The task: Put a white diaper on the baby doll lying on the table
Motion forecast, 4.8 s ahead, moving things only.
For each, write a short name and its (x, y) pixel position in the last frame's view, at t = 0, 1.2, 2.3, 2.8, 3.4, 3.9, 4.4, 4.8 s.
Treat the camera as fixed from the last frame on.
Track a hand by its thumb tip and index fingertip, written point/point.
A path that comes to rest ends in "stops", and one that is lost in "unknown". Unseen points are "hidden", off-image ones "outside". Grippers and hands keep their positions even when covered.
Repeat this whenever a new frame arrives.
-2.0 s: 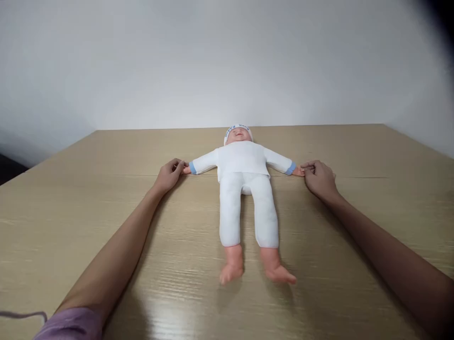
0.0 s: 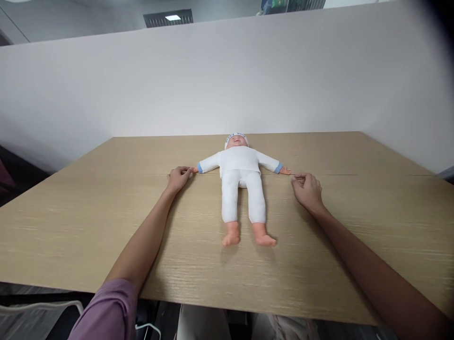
white diaper: (289, 329) (289, 329) (289, 329) (289, 329) outside (265, 323) (264, 318) (261, 321)
left hand: (192, 168)/(192, 171) (189, 167)/(191, 170) (181, 169)/(184, 171) outside outside outside outside outside
right hand: (294, 179)/(296, 178) (287, 172)/(287, 169) (291, 182)/(294, 174) outside outside outside outside (244, 313)/(238, 273)

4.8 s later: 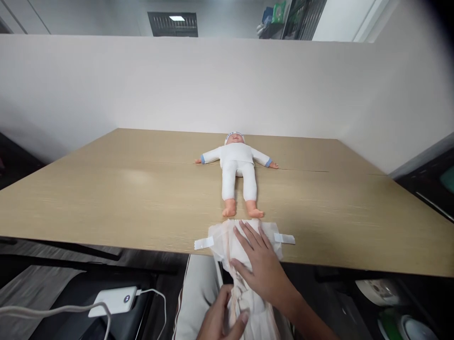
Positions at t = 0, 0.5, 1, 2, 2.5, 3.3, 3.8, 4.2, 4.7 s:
baby doll in white outfit: (238, 163) (238, 163) (238, 166) (236, 153) (233, 152) (237, 159) stops
white diaper: (248, 279) (239, 249) (240, 253) (237, 203) (236, 198) (235, 188) stops
left hand: (246, 310)/(244, 296) (216, 206)/(233, 189) (241, 205)/(253, 204) (256, 150)/(257, 140) (254, 153)/(256, 143) (224, 194)/(228, 182) (213, 200)/(225, 185) (206, 195)/(226, 188) (213, 190)/(227, 188)
right hand: (237, 258)/(233, 231) (229, 254)/(228, 223) (230, 253)/(229, 223) (227, 175)/(228, 167) unknown

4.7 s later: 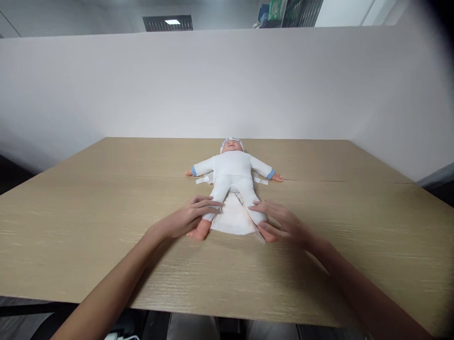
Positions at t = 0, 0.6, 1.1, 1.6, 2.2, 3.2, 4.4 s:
baby doll in white outfit: (233, 177) (234, 197) stops
white diaper: (233, 212) (234, 205) (233, 179) (233, 187) (236, 198) (235, 199) (231, 201)
left hand: (205, 216)/(223, 214) (220, 220)/(224, 212) (225, 158)/(226, 162) unknown
right hand: (261, 224)/(250, 210) (255, 212)/(245, 210) (248, 164)/(243, 167) (245, 169)/(239, 173) (268, 191)/(270, 192) (246, 182)/(252, 188) (216, 189)/(226, 187)

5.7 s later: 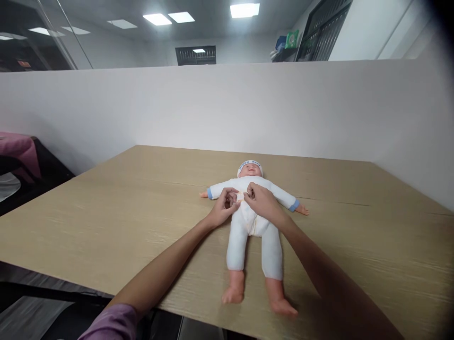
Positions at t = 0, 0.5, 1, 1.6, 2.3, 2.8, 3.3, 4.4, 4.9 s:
left hand: (242, 202)/(238, 193) (248, 239)/(247, 241) (251, 232)/(239, 233) (248, 230)/(246, 229) (248, 225)/(237, 220) (247, 227)/(242, 225) (245, 218)/(244, 221) (243, 219)/(241, 224) (226, 201)/(225, 199)
right hand: (247, 194)/(251, 197) (262, 241)/(262, 237) (258, 234)/(259, 236) (258, 242)/(257, 234) (261, 231)/(269, 224) (263, 231)/(265, 232) (264, 225)/(264, 228) (264, 225)/(267, 229) (283, 204)/(286, 197)

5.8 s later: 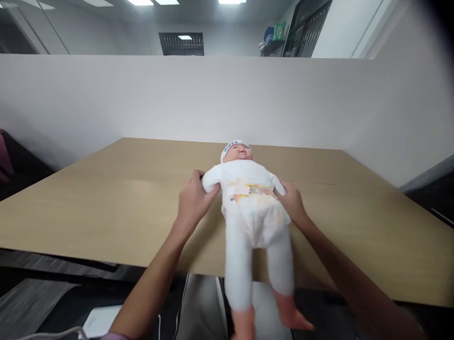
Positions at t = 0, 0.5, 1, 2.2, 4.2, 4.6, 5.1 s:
baby doll in white outfit: (250, 206) outside outside outside outside outside outside
white diaper: (258, 215) outside outside outside hidden outside outside
left hand: (218, 186)/(207, 180) outside outside outside outside outside outside
right hand: (272, 187)/(269, 185) (325, 320)/(307, 285) (277, 334)/(262, 310) outside unknown

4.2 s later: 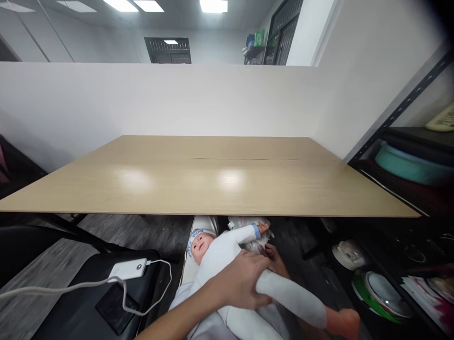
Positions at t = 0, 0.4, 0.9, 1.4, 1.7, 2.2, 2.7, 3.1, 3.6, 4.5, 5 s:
baby doll in white outfit: (241, 279) (239, 280) (238, 279) (236, 279) (238, 280) (231, 285) (242, 248) (240, 225) (233, 209) (227, 162) (228, 159)
left hand: (278, 309)/(277, 276) (278, 318)/(276, 281) (275, 310)/(276, 279) (272, 307)/(277, 278) (277, 315)/(278, 282) (264, 339)/(268, 304) (204, 241)/(196, 221) (210, 210)/(207, 197) (206, 192)/(200, 187) (207, 155)/(201, 150) (204, 155)/(200, 150)

